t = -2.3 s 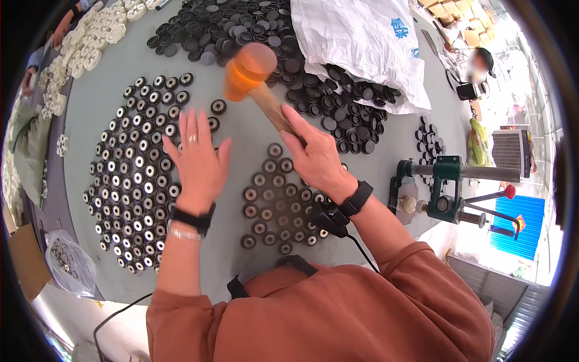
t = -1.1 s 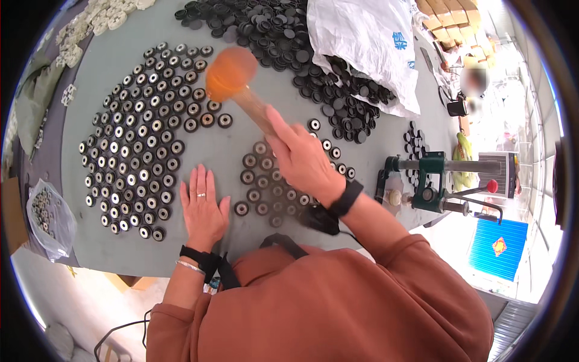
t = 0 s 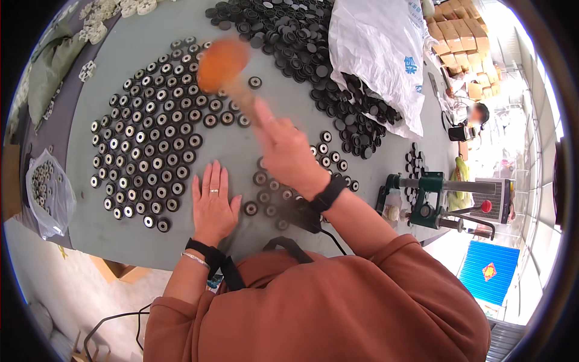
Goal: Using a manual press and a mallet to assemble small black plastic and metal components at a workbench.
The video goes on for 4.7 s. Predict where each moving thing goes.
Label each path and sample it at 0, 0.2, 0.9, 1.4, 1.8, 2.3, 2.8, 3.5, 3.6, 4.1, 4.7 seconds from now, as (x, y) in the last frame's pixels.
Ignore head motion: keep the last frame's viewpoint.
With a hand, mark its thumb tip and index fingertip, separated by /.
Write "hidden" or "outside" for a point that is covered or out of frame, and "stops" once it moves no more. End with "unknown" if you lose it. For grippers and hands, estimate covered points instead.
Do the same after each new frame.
orange mallet with wooden handle: (238, 89) (232, 93) (273, 62) (266, 70) (307, 123) (266, 27) (245, 64) (232, 85) (248, 66) (246, 58) (276, 112)
right hand: (259, 134)/(260, 101) (256, 125)/(253, 96) (290, 83)/(289, 66) (285, 96)/(283, 75) (322, 147)/(320, 124) (279, 68)/(283, 43) (259, 88)/(258, 66) (259, 117)/(253, 90) (264, 95)/(261, 69) (269, 82)/(265, 64) (296, 146)/(294, 117)

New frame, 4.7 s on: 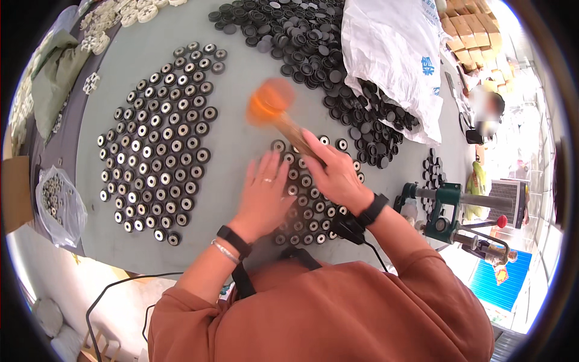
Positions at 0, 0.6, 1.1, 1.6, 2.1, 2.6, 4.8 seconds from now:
orange mallet with wooden handle: (286, 124) (210, 103) (210, 133) (213, 159) (211, 185) (190, 210) (298, 145)
left hand: (290, 198)/(283, 162) (238, 251)/(219, 225) (240, 245)/(221, 220) unknown
right hand: (308, 160)/(305, 130) (243, 147)/(236, 115) (244, 163)/(234, 135) (253, 204)/(241, 175) (244, 210)/(229, 182) (240, 234)/(216, 213) (323, 168)/(312, 151)

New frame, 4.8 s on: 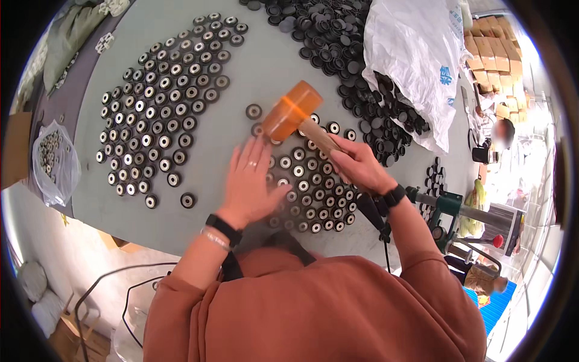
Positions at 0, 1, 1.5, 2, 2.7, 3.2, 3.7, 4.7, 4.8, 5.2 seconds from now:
orange mallet with wooden handle: (308, 128) (323, 101) (325, 107) (337, 111) (315, 85) (298, 89) (278, 38) (290, 64) (357, 68) (298, 92)
left hand: (275, 182)/(255, 142) (267, 90)/(247, 62) (288, 110)/(276, 79) (249, 82)/(245, 59) (265, 84)/(258, 55) (203, 179)/(203, 155) (211, 184)/(215, 165) (226, 167)/(225, 152) (229, 166)/(228, 152) (235, 150)/(229, 147)
right hand: (331, 155)/(321, 137) (338, 138)/(332, 119) (339, 141)/(334, 121) (343, 149)/(344, 126) (309, 126)/(310, 118) (293, 135)/(294, 122) (288, 86)/(298, 56) (305, 96)/(307, 77) (371, 111)/(352, 92) (331, 147)/(312, 116)

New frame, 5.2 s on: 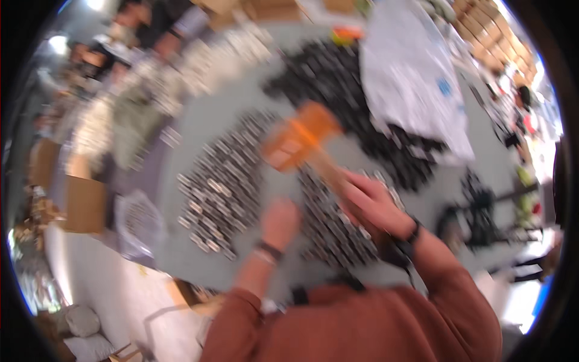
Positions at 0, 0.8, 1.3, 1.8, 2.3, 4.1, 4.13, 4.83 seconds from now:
orange mallet with wooden handle: (318, 158) (305, 197) (304, 193) (268, 168) (298, 161) (247, 226) (249, 223) (317, 172)
left hand: (292, 212)/(287, 210) (274, 252)/(269, 244) (297, 216)/(278, 197) (276, 220)/(255, 201) (314, 211)/(300, 190) (259, 253)/(251, 241) (258, 252)/(249, 240) (295, 204)/(277, 184)
right hand: (346, 186)/(333, 171) (328, 223)/(320, 200) (329, 221)/(323, 198) (296, 195)/(288, 172) (319, 189)/(315, 166) (282, 241)/(265, 223) (283, 239)/(266, 221) (338, 205)/(336, 179)

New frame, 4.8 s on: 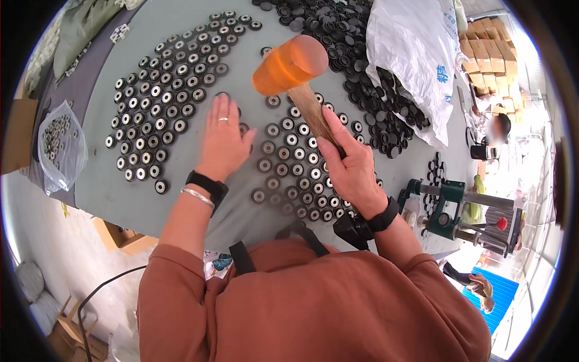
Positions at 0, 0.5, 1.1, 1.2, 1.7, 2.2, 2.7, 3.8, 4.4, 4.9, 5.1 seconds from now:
orange mallet with wooden handle: (302, 93) (239, 72) (257, 134) (251, 132) (255, 118) (249, 54) (245, 47) (310, 60) outside (310, 17) (310, 22)
black wheel with metal bearing: (256, 25) (256, 25) (256, 25) (256, 25) (256, 25) (256, 25) (256, 25) (256, 25) (256, 25) (276, 37) (296, 69)
left hand: (252, 131)/(235, 102) (214, 119)/(202, 96) (212, 171)/(199, 150) (212, 177)/(198, 157) (217, 178)/(206, 158) (236, 101)/(219, 77) (238, 128)/(224, 104) (270, 110)/(260, 84) (257, 74)/(243, 52) (280, 74)/(273, 49) (263, 93)/(253, 65)
right hand: (320, 142)/(325, 109) (269, 117)/(268, 83) (281, 166)/(275, 137) (279, 167)/(271, 139) (285, 151)/(278, 122) (272, 92)/(273, 59) (264, 86)/(265, 54) (320, 101)/(327, 72) (293, 27)/(301, 6) (316, 51)/(325, 29) (319, 61)/(327, 35)

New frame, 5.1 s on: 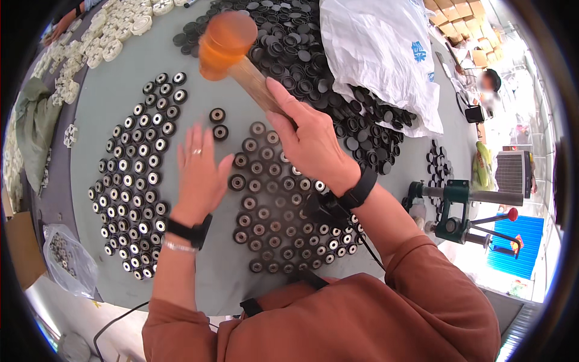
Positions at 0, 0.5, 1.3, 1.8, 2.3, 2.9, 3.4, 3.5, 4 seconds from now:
orange mallet with wooden handle: (245, 72) (230, 102) (303, 113) (305, 136) (293, 156) (282, 143) (367, 194) (369, 207) (352, 248)
left hand: (228, 160)/(208, 132) (229, 177)/(200, 152) (268, 163)/(243, 128) (259, 175)/(232, 138) (249, 201)/(220, 168) (235, 239)/(213, 217) (233, 237)/(211, 215) stops
right hand: (272, 119)/(271, 82) (263, 138)/(255, 107) (324, 158)/(325, 126) (315, 180)/(318, 151) (311, 193)/(311, 165) (309, 172)/(307, 147) (369, 223)/(360, 226) (372, 234)/(363, 237) (360, 270)/(355, 266)

